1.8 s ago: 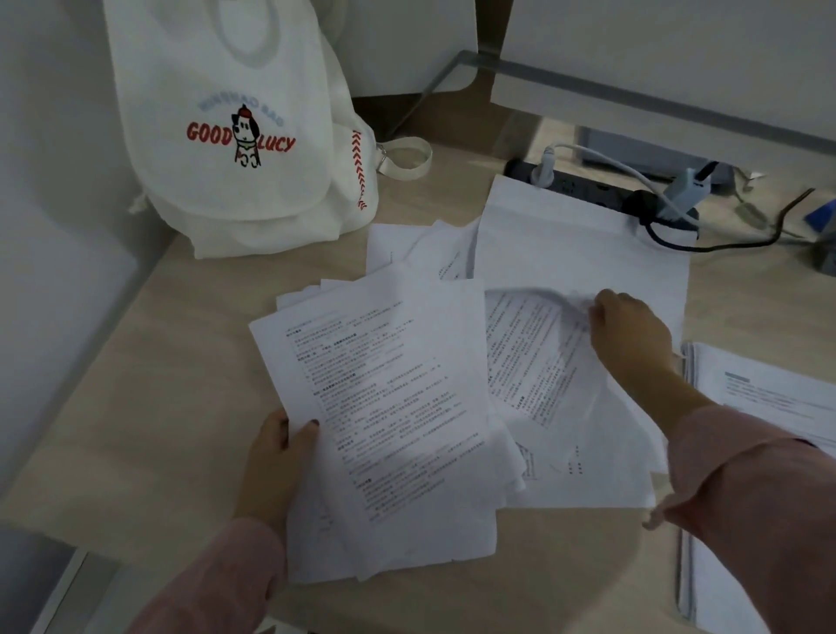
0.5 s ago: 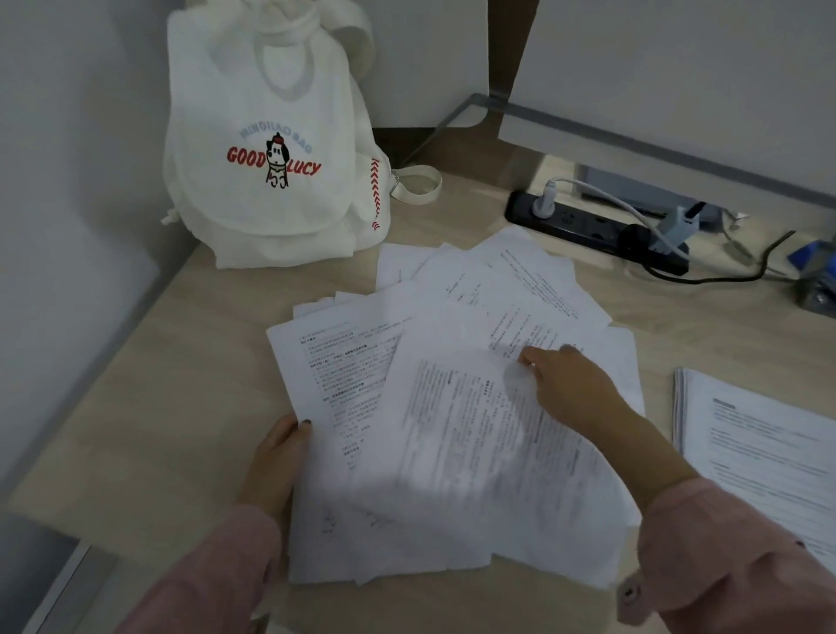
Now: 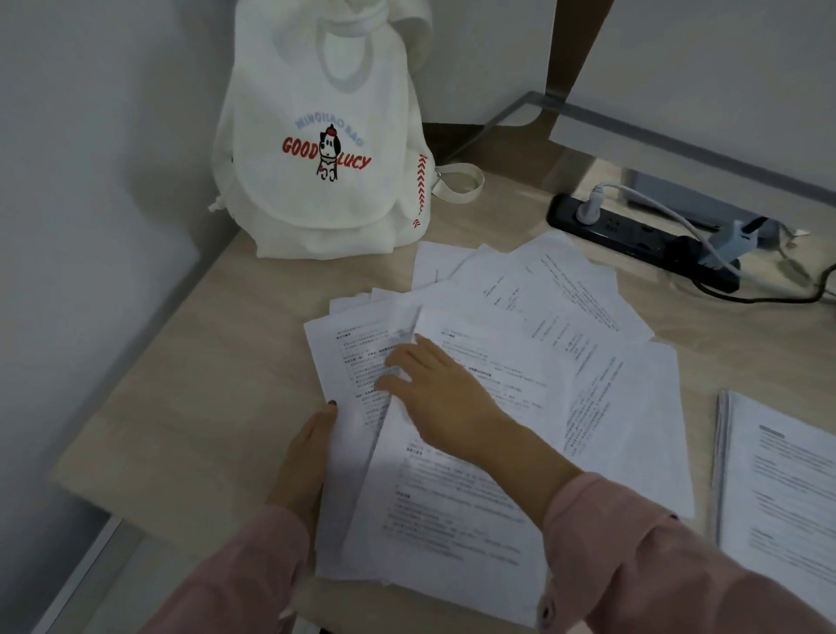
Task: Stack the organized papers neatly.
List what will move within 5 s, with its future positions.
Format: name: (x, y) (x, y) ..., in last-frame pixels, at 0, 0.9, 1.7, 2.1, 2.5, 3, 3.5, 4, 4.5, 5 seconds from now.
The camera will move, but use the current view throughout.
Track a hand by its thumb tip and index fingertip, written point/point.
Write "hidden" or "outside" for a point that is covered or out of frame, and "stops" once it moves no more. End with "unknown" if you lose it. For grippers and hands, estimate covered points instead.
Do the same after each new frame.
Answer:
bundle of printed sheets: (353, 405) (457, 463) (653, 357) (622, 388) (622, 406) (656, 392) (831, 569) outside (822, 566) (824, 531)
left hand: (340, 397)/(355, 405) (391, 440)/(393, 418) (520, 355)/(537, 310) (521, 380)/(520, 338) (524, 402)/(517, 367) (549, 413)/(552, 364) (758, 503)/(773, 491) (764, 528)/(756, 482) (768, 527)/(734, 468) (655, 459)/(659, 422)
right hand: (423, 401)/(389, 388) (506, 408)/(504, 405) (751, 412)/(755, 367) (701, 434)/(701, 396) (687, 441)/(677, 399) (719, 444)/(717, 413) outside outside outside (821, 516)/(831, 482)

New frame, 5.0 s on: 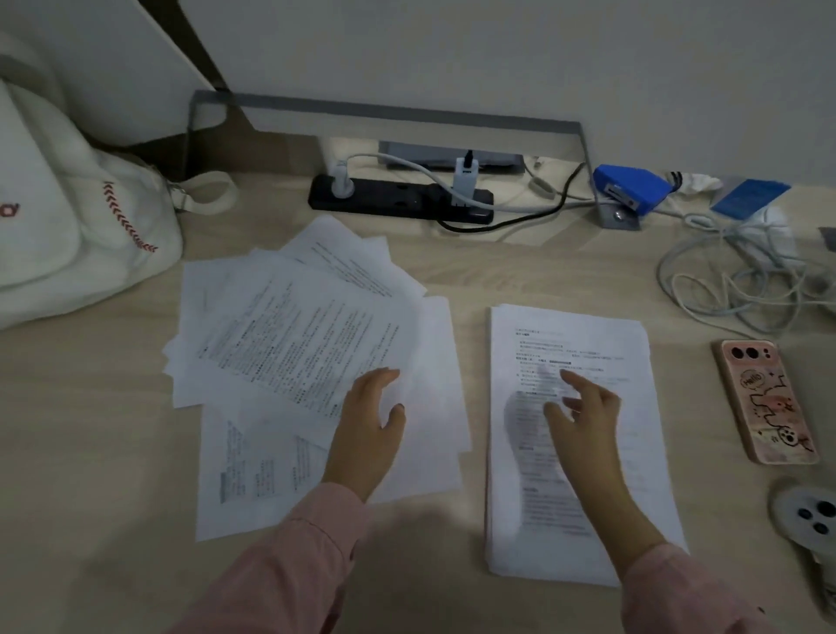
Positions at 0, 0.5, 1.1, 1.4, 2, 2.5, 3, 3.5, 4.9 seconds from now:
densely printed paper sheet: (307, 342) (304, 354) (381, 324) (387, 337) (355, 370) (272, 438) (232, 446) (257, 425) (224, 460)
few loose printed sheets: hidden (195, 287) (195, 287) (252, 358) (186, 494) (179, 554) (108, 477) (36, 399) (11, 450)
left hand: (398, 401)/(401, 366) (241, 433)/(238, 390) (221, 370)/(204, 336) (223, 363)/(191, 335) (122, 407)/(120, 382) (128, 422)/(132, 401) (90, 379)/(87, 361) (135, 433)/(143, 415) (96, 472)/(115, 459)
right hand: (547, 401)/(558, 368) (378, 394)/(370, 398) (416, 398)/(392, 372) (421, 409)/(415, 379) (422, 401)/(412, 394) (342, 450)/(357, 424) (265, 376)/(269, 383) (292, 380)/(299, 376) (226, 414)/(233, 414)

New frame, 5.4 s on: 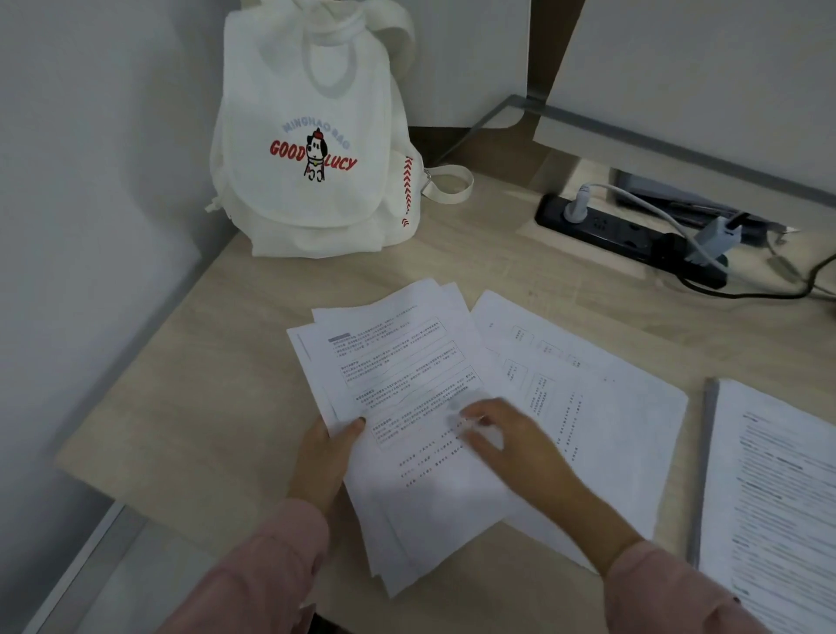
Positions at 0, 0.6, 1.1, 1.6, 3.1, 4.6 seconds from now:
paper sheet with boxed text: (418, 425) (436, 421) (447, 428) (440, 439) hidden hidden
pair of printed worksheets: (588, 418) (588, 452) (632, 427) (693, 284) (463, 443) outside
left hand: (366, 417)/(363, 396) (361, 418)/(356, 398) (363, 419)/(359, 402) (371, 420)/(362, 407) (402, 425)/(406, 391) (515, 377)/(494, 361)
right hand: (458, 427)/(456, 412) (580, 405)/(615, 373) (673, 388)/(686, 407) (786, 321)/(777, 297) (544, 424)/(531, 420) (675, 421)/(690, 409)

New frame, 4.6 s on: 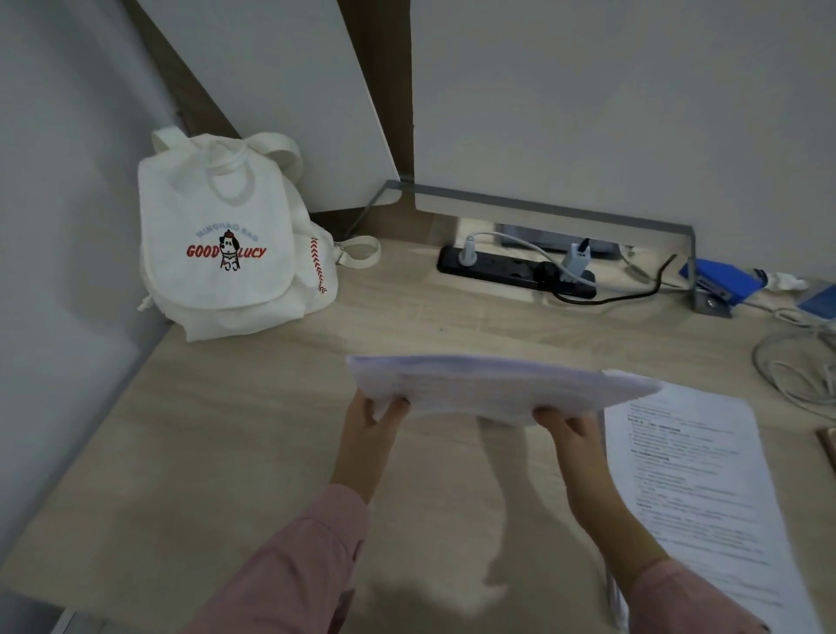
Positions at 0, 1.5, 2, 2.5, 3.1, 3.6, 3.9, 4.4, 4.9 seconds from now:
thick stack of printed papers: (699, 497) (702, 508) (622, 490) (604, 374) (576, 399) (589, 411) (588, 403) (598, 424) (539, 382)
pair of printed worksheets: (483, 388) (698, 508) hidden hidden hidden hidden hidden hidden hidden
left hand: (411, 397)/(398, 389) (634, 489)/(613, 455) (556, 480)/(550, 462) (515, 404)/(511, 377) (505, 412)/(487, 377) (502, 319)/(505, 361) (579, 309)/(559, 285) (644, 366)/(624, 368) (428, 374)/(424, 359)
right hand: (536, 406)/(534, 392) (769, 515)/(750, 508) (662, 476)/(649, 449) (656, 402)/(646, 374) (616, 430)/(604, 409) (618, 442)/(603, 418) (616, 444)/(606, 421) (610, 456)/(601, 434) (651, 412)/(635, 381)

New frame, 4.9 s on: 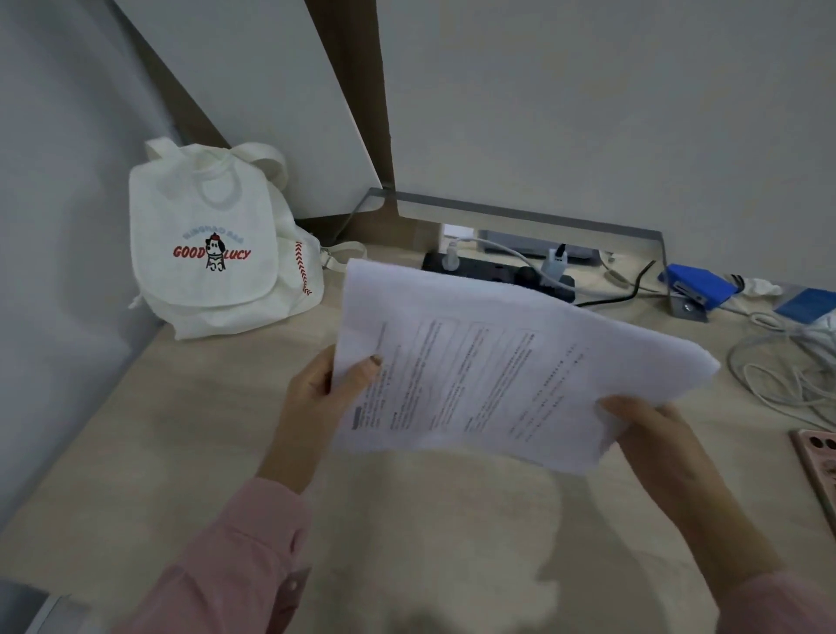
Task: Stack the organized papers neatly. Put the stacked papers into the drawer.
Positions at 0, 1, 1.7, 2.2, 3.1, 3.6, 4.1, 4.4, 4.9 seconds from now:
thick stack of printed papers: (494, 373) (476, 463) (426, 414) (424, 427) outside outside outside outside outside
left hand: (387, 363)/(384, 350) (313, 415)/(372, 437) (365, 462)/(346, 426) (353, 506)/(330, 472) outside outside outside outside outside
right hand: (605, 404)/(591, 375) (565, 448)/(548, 427) (523, 449)/(495, 416) (487, 444)/(463, 425) outside outside outside outside outside

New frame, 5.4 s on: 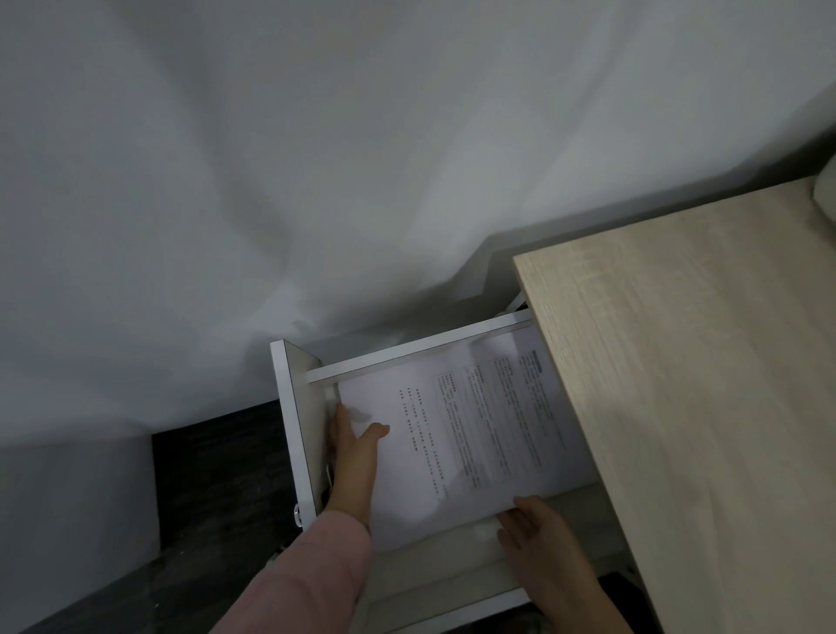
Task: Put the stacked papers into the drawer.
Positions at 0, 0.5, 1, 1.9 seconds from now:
white desk drawer: (444, 471) (453, 498) (499, 485) (559, 461)
left hand: (388, 425)/(343, 397) (353, 441)/(295, 382) (457, 406)/(397, 349) (601, 438)/(592, 406)
right hand: (499, 490)/(503, 488) (607, 448)/(609, 393) (632, 452)/(629, 399) (679, 441)/(644, 407)

